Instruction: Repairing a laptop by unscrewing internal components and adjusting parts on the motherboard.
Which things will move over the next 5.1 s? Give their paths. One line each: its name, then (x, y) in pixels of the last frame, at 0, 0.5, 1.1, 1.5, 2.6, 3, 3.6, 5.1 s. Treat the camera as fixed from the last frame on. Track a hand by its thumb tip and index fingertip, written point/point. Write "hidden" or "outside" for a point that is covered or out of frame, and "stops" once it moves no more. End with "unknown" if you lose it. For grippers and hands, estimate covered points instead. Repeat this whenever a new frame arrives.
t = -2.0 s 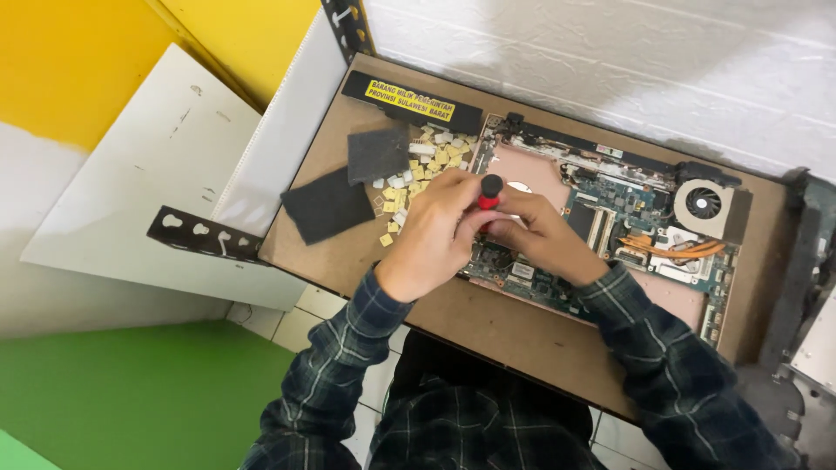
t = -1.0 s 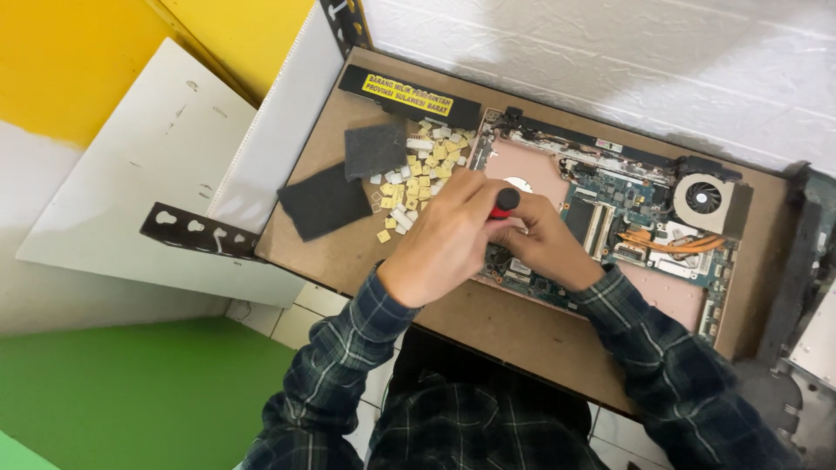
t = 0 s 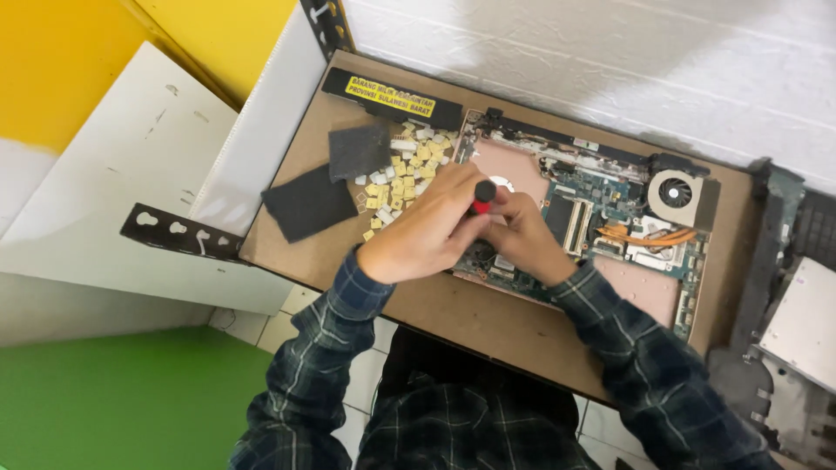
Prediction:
red and black screwdriver: (482, 205) (469, 212) (472, 198) (476, 207) (473, 205) (407, 175) (401, 186) (405, 200)
left hand: (496, 214)/(501, 202) (492, 210)/(497, 173) (486, 209)/(482, 193) (493, 215)/(489, 197) (474, 211)/(484, 190) (405, 166)/(400, 150) (398, 176)/(393, 161) (406, 187)/(398, 176)
right hand: (461, 231)/(460, 230) (458, 225)/(452, 213) (464, 225)/(457, 215) (455, 232)/(461, 216) (462, 229)/(466, 211) (471, 262)/(469, 243) (460, 260)/(466, 238) (481, 255)/(470, 222)

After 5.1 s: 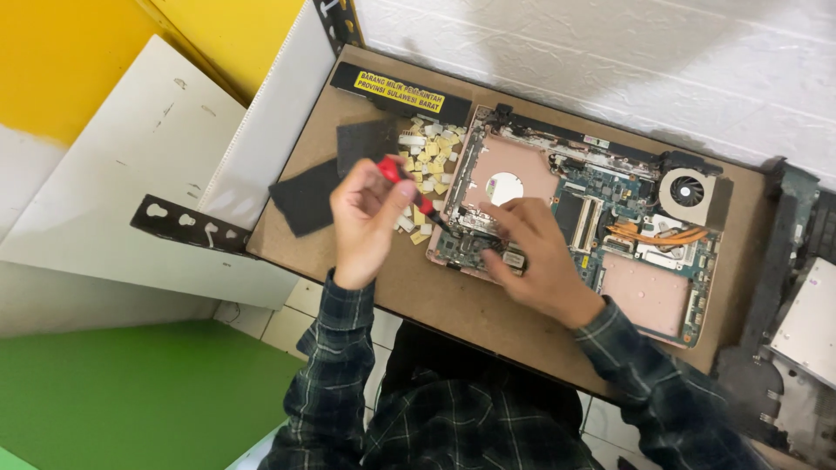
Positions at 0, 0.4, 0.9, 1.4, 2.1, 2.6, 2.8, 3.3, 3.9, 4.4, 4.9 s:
red and black screwdriver: (413, 195) (534, 211) (563, 208) (495, 320) (557, 344) (684, 298) (662, 298) (660, 296) (656, 293) (662, 298) (715, 313)
dark gray square foam pad: (366, 142) (366, 142) (366, 142) (366, 142) (366, 142) (366, 142) (366, 142) (376, 138) (372, 137) (373, 144) (386, 149)
left hand: (414, 181)/(406, 170) (499, 246)/(485, 224) (461, 290)/(457, 292) (440, 208)/(446, 198) (436, 205)/(441, 199) (441, 203)/(452, 207) (446, 208)/(454, 211) (383, 165)/(388, 170) (378, 158)/(381, 166) (327, 134)/(338, 123) (365, 138)/(378, 128)
right hand: (489, 251)/(478, 217) (527, 230)/(512, 215) (551, 218)/(536, 204) (518, 303)/(491, 284) (574, 311)/(565, 309) (662, 303)/(650, 282) (641, 305)/(634, 287) (641, 304)/(632, 288) (640, 303)/(629, 287) (638, 305)/(633, 288) (672, 303)/(671, 291)

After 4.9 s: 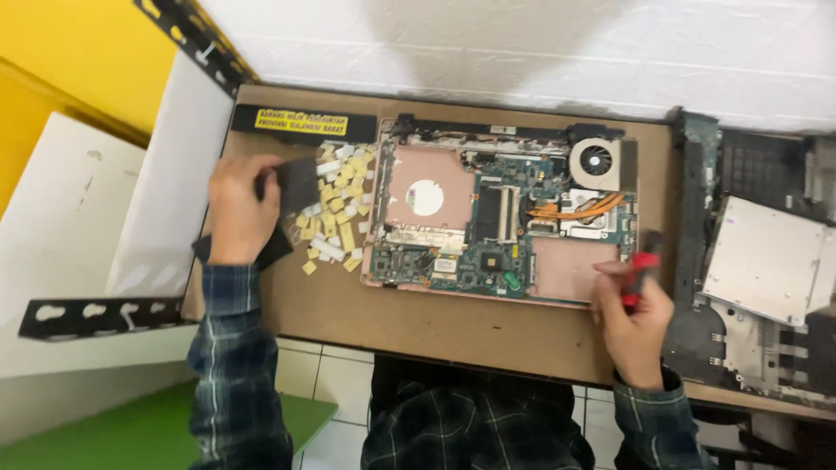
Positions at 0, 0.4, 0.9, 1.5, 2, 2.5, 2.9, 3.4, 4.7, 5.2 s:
red and black screwdriver: (637, 278) (656, 280) (614, 298) (609, 291) (611, 302) (614, 297) (604, 299) (602, 297) stops
dark gray square foam pad: (293, 185) (295, 185) (295, 185) (295, 185) (295, 185) (289, 186) (621, 118) hidden (663, 187) (626, 156)
left hand: (270, 178)/(280, 166) (461, 255)/(475, 251) (572, 306)/(576, 306) (566, 291)/(574, 294) (402, 235)/(405, 208) (294, 179)/(275, 167) (583, 134)/(599, 118) (610, 163)/(607, 167) (648, 189)/(659, 193) (609, 158)/(627, 157)
right hand: (599, 276)/(595, 265) (617, 271)/(615, 263) (578, 300)/(565, 293) (567, 298)/(559, 287) (565, 306)/(562, 305) (572, 302)/(567, 305) (565, 303)/(560, 306) (564, 301)/(566, 314) (561, 300)/(558, 305) (562, 300)/(558, 303)

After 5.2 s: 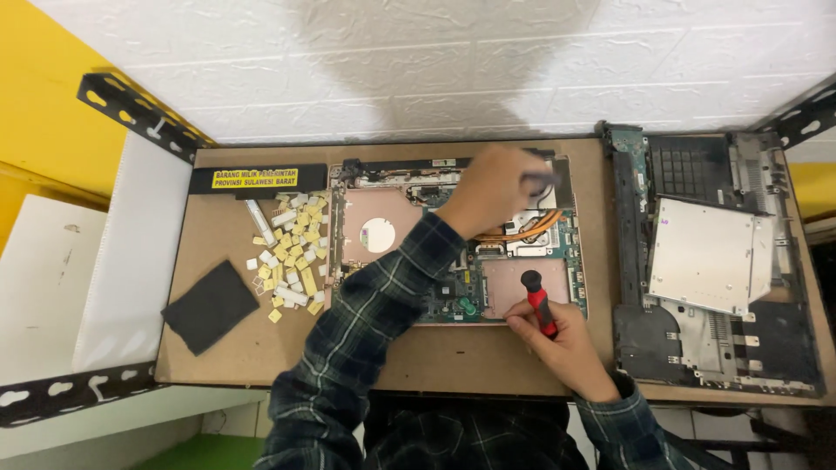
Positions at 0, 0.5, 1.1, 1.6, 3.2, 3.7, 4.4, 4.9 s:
red and black screwdriver: (542, 312) (542, 311) (540, 313) (542, 312) (567, 302) (571, 304) (558, 308) (559, 307)
dark gray square foam pad: (538, 180) (535, 196) (556, 190) (587, 202) (188, 291) stops
left hand: (534, 180)/(550, 177) (535, 191)/(529, 196) (549, 182)/(557, 181) (591, 198)/(577, 207) (452, 308)/(457, 309) (517, 315)/(520, 315) (511, 320)/(504, 334) (514, 326)/(510, 326)
right hand: (510, 320)/(508, 323) (510, 319)/(509, 322) (509, 320)/(508, 323) (509, 318)/(508, 322) (532, 316)/(526, 320) (534, 317)/(524, 314) (522, 320)/(516, 334) (520, 324)/(518, 335)

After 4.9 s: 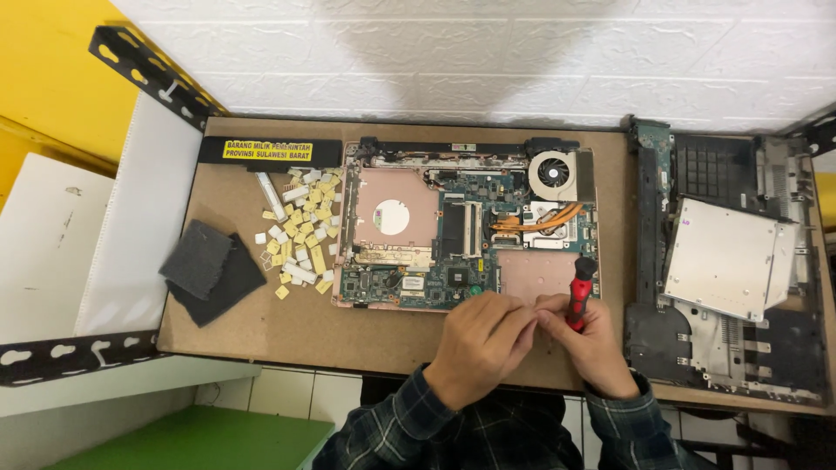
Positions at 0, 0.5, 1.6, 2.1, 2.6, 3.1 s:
red and black screwdriver: (577, 300) (659, 297) stops
left hand: (535, 315)/(531, 315) (517, 274)/(518, 279) (524, 236)/(524, 253) (524, 238)/(525, 250) (530, 235)/(522, 238) (523, 237)/(521, 250)
right hand: (536, 314)/(533, 325) (616, 307)/(603, 303) (628, 314)/(611, 301) stops

